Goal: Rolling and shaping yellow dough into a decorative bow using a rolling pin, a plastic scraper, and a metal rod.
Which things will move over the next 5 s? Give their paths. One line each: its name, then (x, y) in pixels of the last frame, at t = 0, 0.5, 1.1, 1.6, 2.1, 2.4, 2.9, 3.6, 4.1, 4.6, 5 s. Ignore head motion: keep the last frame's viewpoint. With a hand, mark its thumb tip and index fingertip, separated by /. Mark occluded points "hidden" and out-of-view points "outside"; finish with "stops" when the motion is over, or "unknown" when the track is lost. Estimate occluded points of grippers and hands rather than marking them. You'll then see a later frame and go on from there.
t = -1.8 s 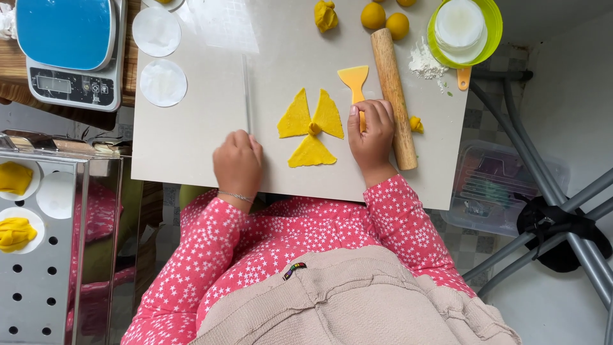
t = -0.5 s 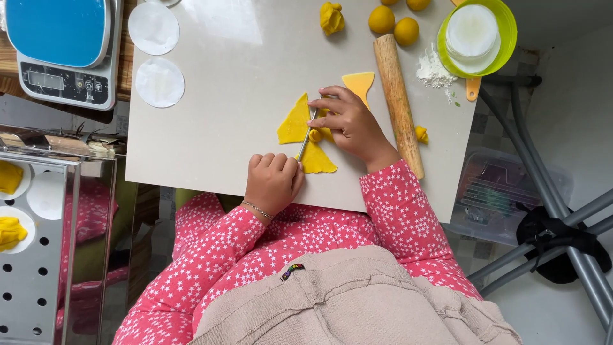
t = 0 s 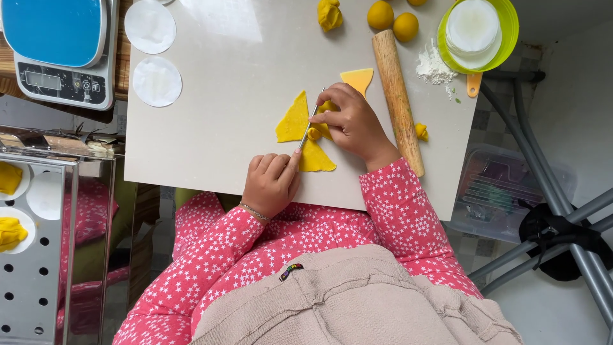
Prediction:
thin metal rod: (307, 130) (308, 130) (305, 131) (303, 129) (303, 129) (302, 129) (301, 129) (299, 130) (297, 130) stops
right hand: (321, 116)/(313, 120) (321, 119)/(311, 121) (318, 119)/(305, 120) (323, 118)/(306, 119) (315, 122)/(300, 118) (322, 118)/(303, 115) (322, 119)/(302, 116) (321, 121)/(301, 112) (313, 125)/(299, 114) (307, 124)/(295, 114) (305, 125)/(290, 113)

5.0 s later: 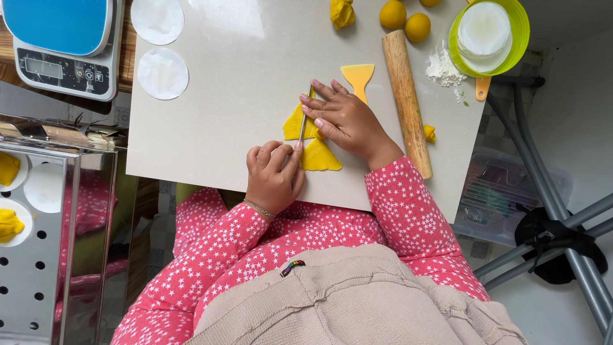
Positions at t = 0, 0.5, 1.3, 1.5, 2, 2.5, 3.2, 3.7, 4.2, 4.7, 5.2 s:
thin metal rod: (303, 127) (303, 125) (299, 125) (298, 125) (297, 124) (295, 125) (294, 124) (293, 124) stops
right hand: (315, 124)/(299, 111) (316, 120)/(303, 111) (310, 118)/(298, 109) (308, 118)/(295, 109) (308, 118)/(293, 110) (305, 119)/(291, 111) (308, 118)/(292, 110) (306, 116)/(292, 113) (303, 117)/(286, 114) (307, 116)/(285, 115) (302, 119)/(282, 114)

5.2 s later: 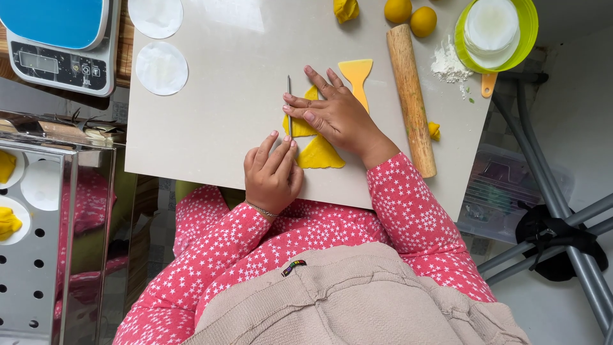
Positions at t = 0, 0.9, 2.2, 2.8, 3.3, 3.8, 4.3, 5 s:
thin metal rod: (290, 121) (288, 120) (286, 124) (289, 119) (295, 119) (310, 128) stops
left hand: (290, 164)/(296, 144) (290, 162)/(293, 144) (283, 156)/(279, 161) (281, 147)/(277, 154) (278, 144)/(270, 152) (283, 143)/(271, 147) (284, 146)/(285, 144) (277, 137)/(281, 137)
right hand: (304, 116)/(283, 111) (306, 112)/(284, 112) (340, 88)/(312, 80) (351, 76)/(337, 72) (334, 87)/(328, 79) (323, 111)/(323, 102) (327, 115)/(328, 115) (329, 110)/(327, 111)

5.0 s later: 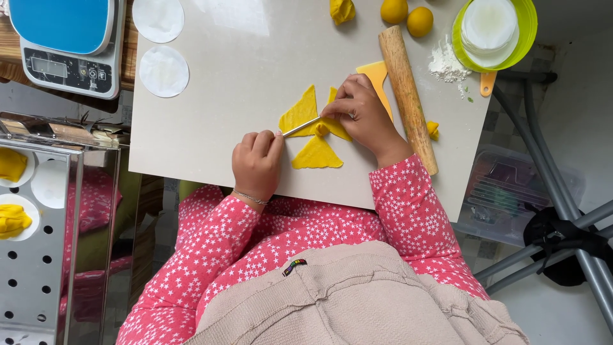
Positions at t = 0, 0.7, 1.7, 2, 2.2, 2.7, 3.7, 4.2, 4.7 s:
thin metal rod: (306, 125) (305, 122) (303, 119) (302, 119) (302, 118) (302, 116) stops
left hand: (274, 137)/(278, 137) (277, 136)/(280, 137) (273, 138)/(277, 137) (270, 135)/(276, 133) (270, 135)/(275, 133) (269, 134)/(275, 129) (267, 135)/(273, 127) (264, 133)/(269, 124) (260, 130)/(271, 119)

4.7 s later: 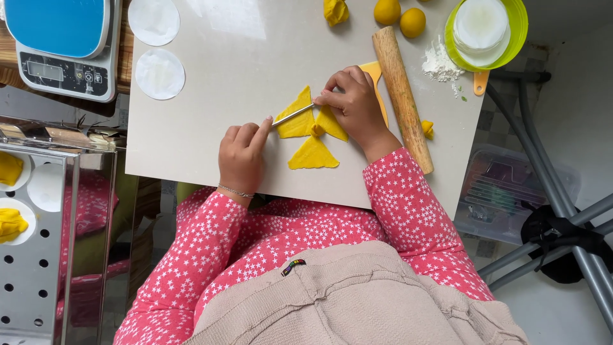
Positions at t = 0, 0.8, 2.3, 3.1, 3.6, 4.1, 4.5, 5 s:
thin metal rod: (296, 113) (294, 113) (293, 105) (292, 102) (291, 102) (288, 102) (291, 105) (297, 119)
left hand: (256, 131)/(268, 120) (260, 136)/(271, 130) (256, 128)/(264, 116) (257, 128)/(266, 116) (257, 127)/(264, 115) (253, 125)/(261, 111) (248, 131)/(261, 111) (271, 135)/(277, 131)
right hand: (321, 99)/(318, 101) (323, 108)/(319, 107) (320, 90)/(315, 91) (321, 95)/(316, 91) (321, 94)/(314, 87) (322, 93)/(312, 86) (329, 85)/(317, 84) (330, 95)/(326, 97)

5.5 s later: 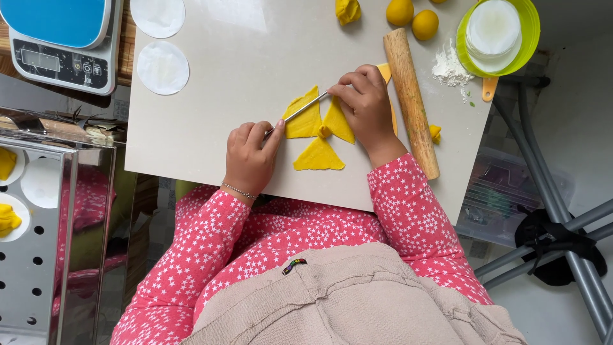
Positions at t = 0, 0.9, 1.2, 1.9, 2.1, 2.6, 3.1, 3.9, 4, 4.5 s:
thin metal rod: (300, 110) (297, 101) (296, 99) (294, 98) (295, 100) (304, 117) (303, 117) (309, 121) (310, 121) (313, 125)
left hand: (272, 133)/(282, 125) (265, 128)/(274, 116) (261, 126)/(272, 114) (253, 130)/(268, 107) (255, 129)/(266, 114) (275, 131)/(274, 132) (277, 132)/(273, 134) (282, 139)/(293, 133) (281, 141)/(294, 135) (283, 148)/(298, 142)
right hand: (335, 91)/(330, 90) (336, 95)/(321, 83) (334, 94)/(319, 82) (341, 94)/(314, 71) (333, 89)/(319, 73) (334, 95)/(332, 98) (333, 97)/(332, 99) (324, 99)/(330, 96) (324, 100)/(330, 96) (328, 106)/(337, 108)

